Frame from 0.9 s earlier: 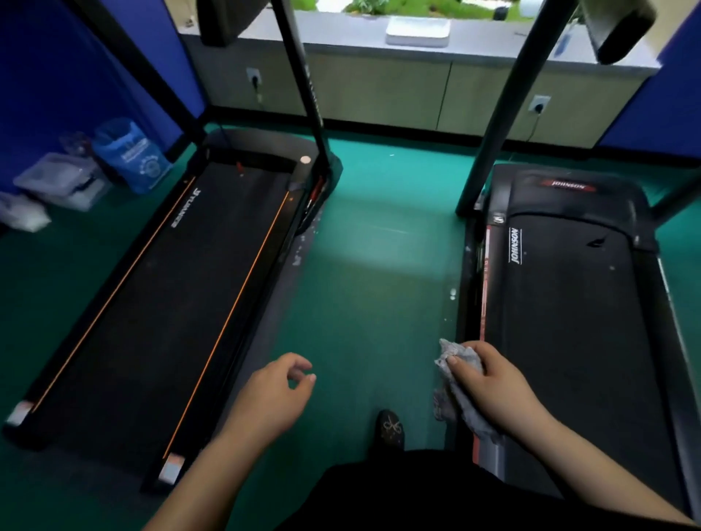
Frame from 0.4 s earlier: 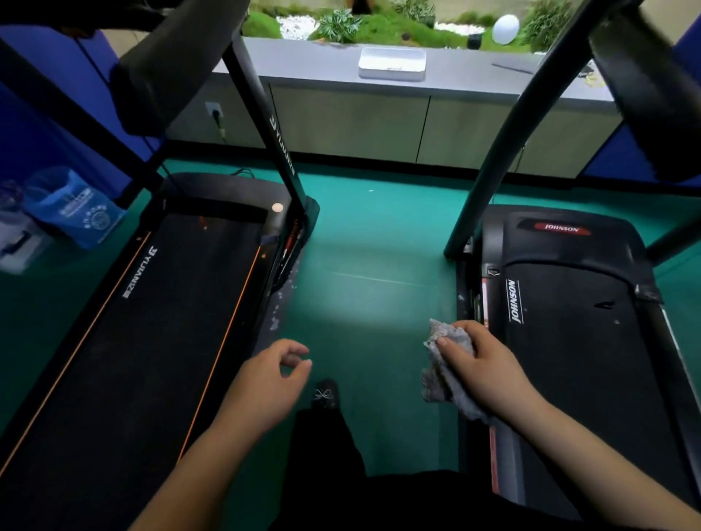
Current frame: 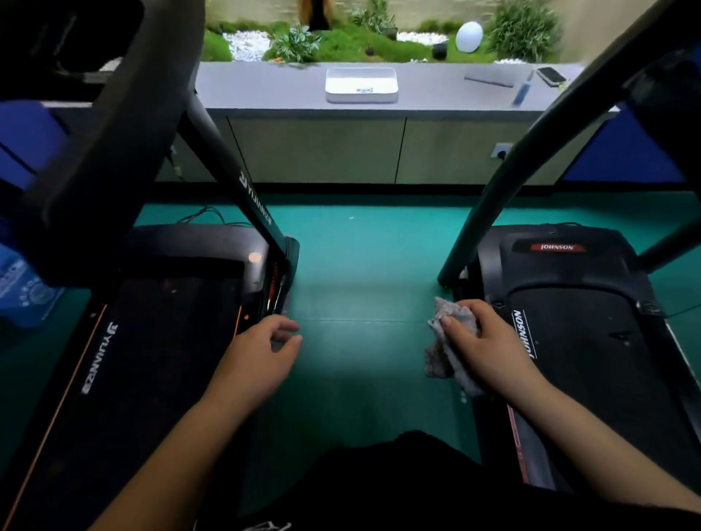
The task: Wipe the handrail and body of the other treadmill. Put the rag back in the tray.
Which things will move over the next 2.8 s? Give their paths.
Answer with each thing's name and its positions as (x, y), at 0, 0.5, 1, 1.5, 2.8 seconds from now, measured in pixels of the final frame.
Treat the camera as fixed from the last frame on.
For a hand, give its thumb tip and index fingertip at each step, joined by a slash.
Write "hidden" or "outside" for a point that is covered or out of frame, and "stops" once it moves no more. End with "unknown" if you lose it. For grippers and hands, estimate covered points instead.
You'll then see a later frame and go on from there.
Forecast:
crumpled gray rag: (450, 345) (428, 186) (414, 109) (404, 46) (355, 76)
left hand: (298, 338)/(301, 328) (330, 185)/(332, 180) (334, 104)/(334, 103) (340, 45)/(340, 43) (333, 82)/(327, 84)
right hand: (441, 321)/(445, 316) (423, 170)/(428, 169) (411, 96)/(415, 98) (403, 36)/(404, 38) (352, 80)/(354, 77)

